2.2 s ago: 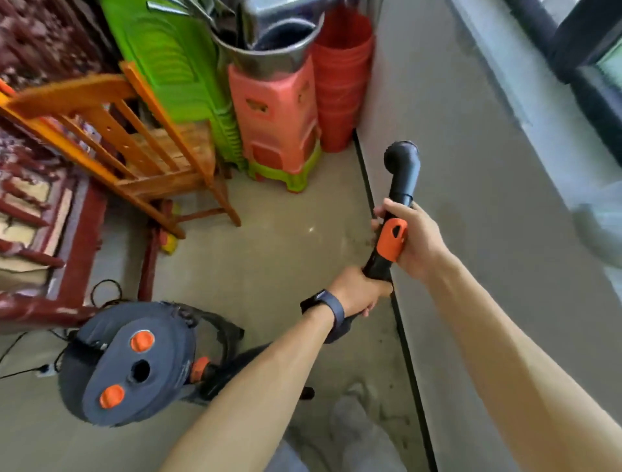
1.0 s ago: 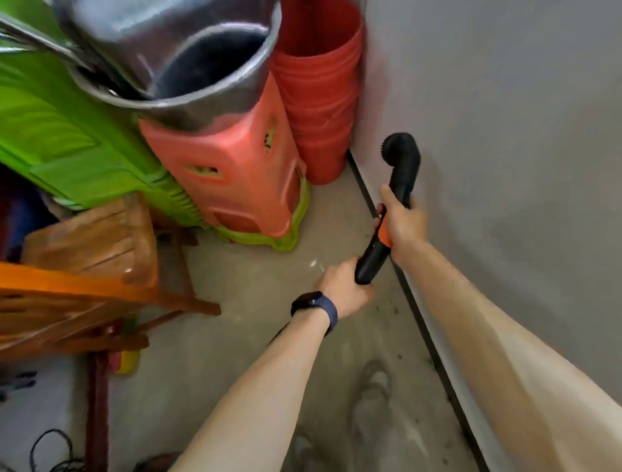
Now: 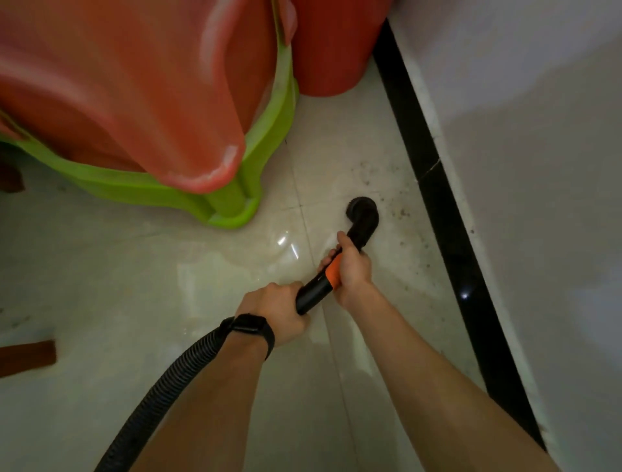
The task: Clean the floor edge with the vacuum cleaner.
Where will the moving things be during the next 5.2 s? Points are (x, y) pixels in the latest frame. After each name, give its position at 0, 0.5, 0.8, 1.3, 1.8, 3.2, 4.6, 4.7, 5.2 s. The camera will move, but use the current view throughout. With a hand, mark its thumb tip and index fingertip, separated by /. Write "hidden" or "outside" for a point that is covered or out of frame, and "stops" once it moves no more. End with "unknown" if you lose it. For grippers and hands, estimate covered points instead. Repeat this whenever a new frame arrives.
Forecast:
black vacuum hose with orange-collared handle and round brush nozzle: (332, 272) (329, 226) (334, 232) (371, 203) (353, 192) (301, 259) (314, 263) (278, 271) (267, 299)
left hand: (304, 310)/(304, 299) (312, 265)/(310, 259) (305, 282)/(300, 273) (338, 253)/(340, 244) (336, 248)/(335, 240) (262, 302)/(262, 290) (278, 309)/(272, 296) (241, 322)/(234, 309) (230, 341)/(223, 325)
right hand: (332, 238)/(333, 248) (323, 196)/(324, 209) (335, 199)/(335, 209) (370, 175)/(372, 182) (356, 166)/(363, 170) (299, 240)/(306, 241) (309, 242)/(318, 246) (272, 253)/(281, 256) (266, 276)/(271, 277)

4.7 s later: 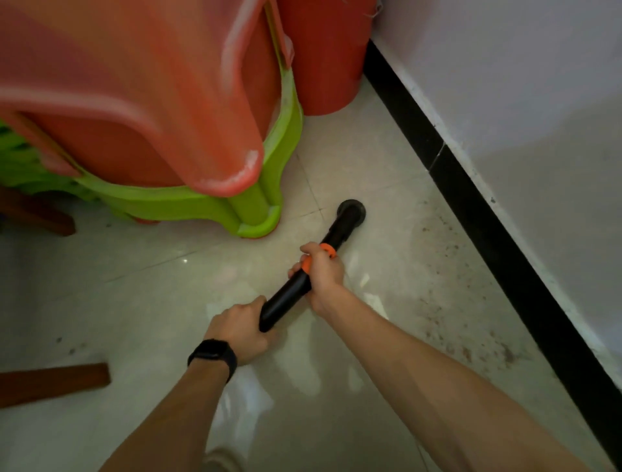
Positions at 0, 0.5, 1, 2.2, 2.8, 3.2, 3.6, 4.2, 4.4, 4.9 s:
black vacuum hose with orange-collared handle and round brush nozzle: (305, 271) (298, 300) (370, 297) (373, 266) (351, 311) (390, 296) (397, 277) (362, 295) (309, 316) (210, 363)
left hand: (275, 326)/(268, 313) (267, 346)/(258, 332) (332, 332)/(333, 310) (341, 300)/(346, 266) (308, 340)/(321, 301) (343, 323)/(360, 288) (354, 305)/(367, 272) (322, 326)/(331, 289) (268, 350)/(276, 310) (164, 419)/(171, 373)
right hand: (297, 254)/(306, 256) (294, 276)/(299, 277) (377, 261)/(374, 270) (388, 231)/(389, 241) (368, 275)/(373, 284) (400, 264)/(403, 270) (403, 245)/(407, 250) (371, 263)/(375, 269) (321, 283)/(327, 295) (219, 326)/(227, 340)

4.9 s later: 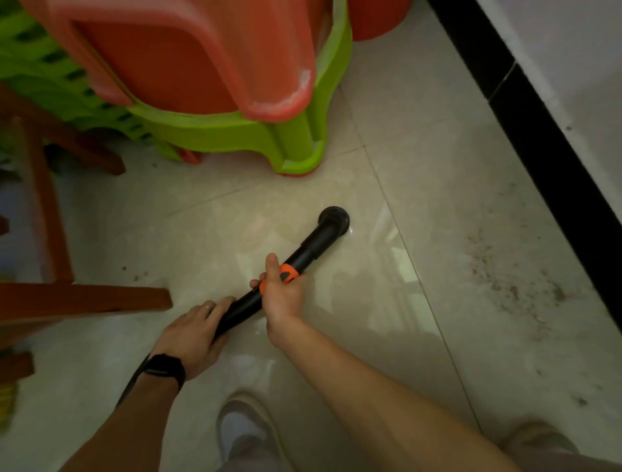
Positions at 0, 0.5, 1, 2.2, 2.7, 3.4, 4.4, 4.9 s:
black vacuum hose with orange-collared handle and round brush nozzle: (264, 289) (262, 295) (348, 285) (444, 215) (399, 292) (392, 329) (415, 369) (396, 329)
left hand: (227, 333)/(230, 297) (231, 343)/(229, 307) (307, 315)/(314, 283) (415, 252)/(411, 234) (343, 326)/(348, 303) (329, 347)/(348, 322) (350, 377)/(371, 351) (338, 359)/(349, 328)
right hand: (273, 255)/(280, 268) (265, 258)/(271, 269) (364, 250)/(361, 261) (451, 180)/(448, 190) (401, 267)/(410, 273) (402, 301)/(411, 311) (429, 346)/(436, 357) (403, 301)/(412, 308)

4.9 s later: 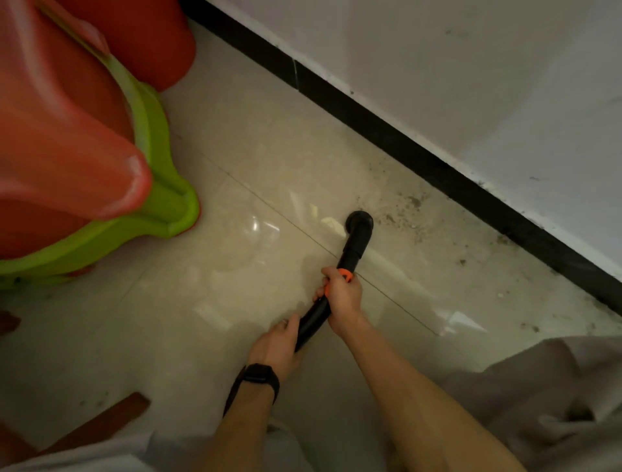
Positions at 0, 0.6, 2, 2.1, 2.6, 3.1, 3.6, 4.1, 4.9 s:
black vacuum hose with orange-collared handle and round brush nozzle: (328, 297) (360, 263) (337, 286) (338, 290) (384, 249) (350, 277) (373, 333) (377, 321) (367, 294)
left hand: (303, 345)/(298, 318) (340, 304)/(331, 285) (317, 328)/(308, 314) (316, 331)/(307, 316) (360, 291)/(351, 274) (325, 322)/(316, 305) (332, 369)/(327, 347) (338, 357)/(331, 338) (333, 334)/(326, 312)
right hand: (320, 275)/(329, 275) (346, 242)/(354, 243) (329, 262)/(335, 263) (331, 266)/(337, 267) (376, 228)/(384, 230) (340, 254)/(347, 257) (366, 313)/(372, 315) (370, 301)/(375, 304) (358, 272)/(363, 273)

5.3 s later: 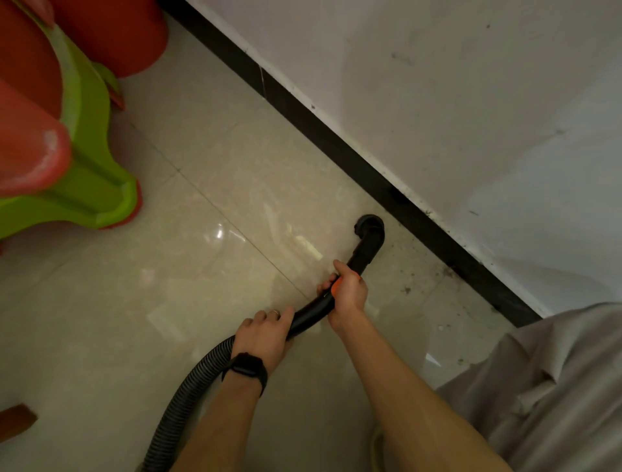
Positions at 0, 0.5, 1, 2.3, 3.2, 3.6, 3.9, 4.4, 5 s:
black vacuum hose with orange-collared handle and round brush nozzle: (333, 293) (347, 280) (315, 248) (323, 319) (358, 291) (331, 264) (327, 260) (287, 316) (277, 357)
left hand: (293, 332)/(288, 310) (305, 315)/(302, 293) (278, 298)/(277, 269) (266, 365)/(278, 331) (301, 339)/(312, 304) (290, 300)/(293, 271) (283, 289)/(287, 262) (220, 347)/(241, 313) (204, 381)/(226, 352)
right hand: (327, 268)/(332, 273) (342, 256)/(345, 260) (307, 220)/(312, 225) (325, 296)/(331, 297) (356, 268)/(362, 270) (334, 240)/(341, 246) (333, 230)/(338, 239) (308, 288)/(309, 296) (294, 334)/(296, 340)

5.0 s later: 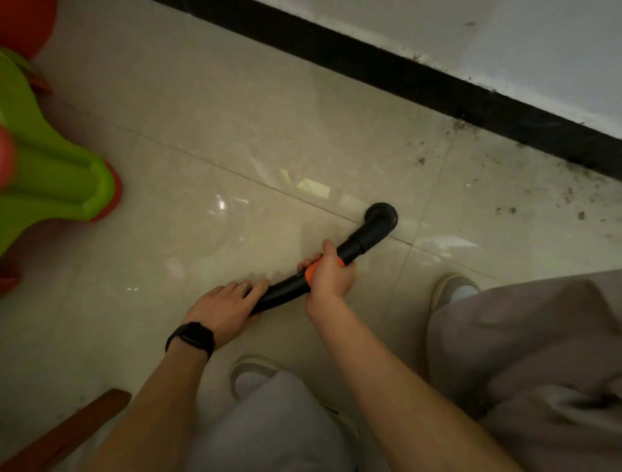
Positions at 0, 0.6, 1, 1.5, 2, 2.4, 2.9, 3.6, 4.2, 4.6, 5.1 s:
black vacuum hose with orange-collared handle and round brush nozzle: (312, 273) (305, 292) (356, 238) (373, 217) (389, 188) (358, 168) (352, 232) (352, 272) (320, 290) (302, 280) (422, 248)
left hand: (254, 320)/(262, 286) (251, 334)/(254, 303) (300, 290)/(305, 258) (315, 277)/(323, 239) (329, 250)/(337, 213) (316, 214)/(318, 184) (293, 280)/(303, 245) (280, 307)/(300, 270) (251, 330)/(267, 294) (239, 330)/(248, 294) (344, 282)/(365, 252)
right hand: (319, 246)/(324, 251) (311, 264)/(315, 269) (354, 210)/(359, 215) (367, 189)/(373, 193) (383, 159)/(388, 164) (352, 143)/(357, 148) (357, 205)/(361, 209) (364, 245)/(363, 249) (325, 263)/(328, 268) (303, 252)/(307, 256) (422, 219)/(426, 228)

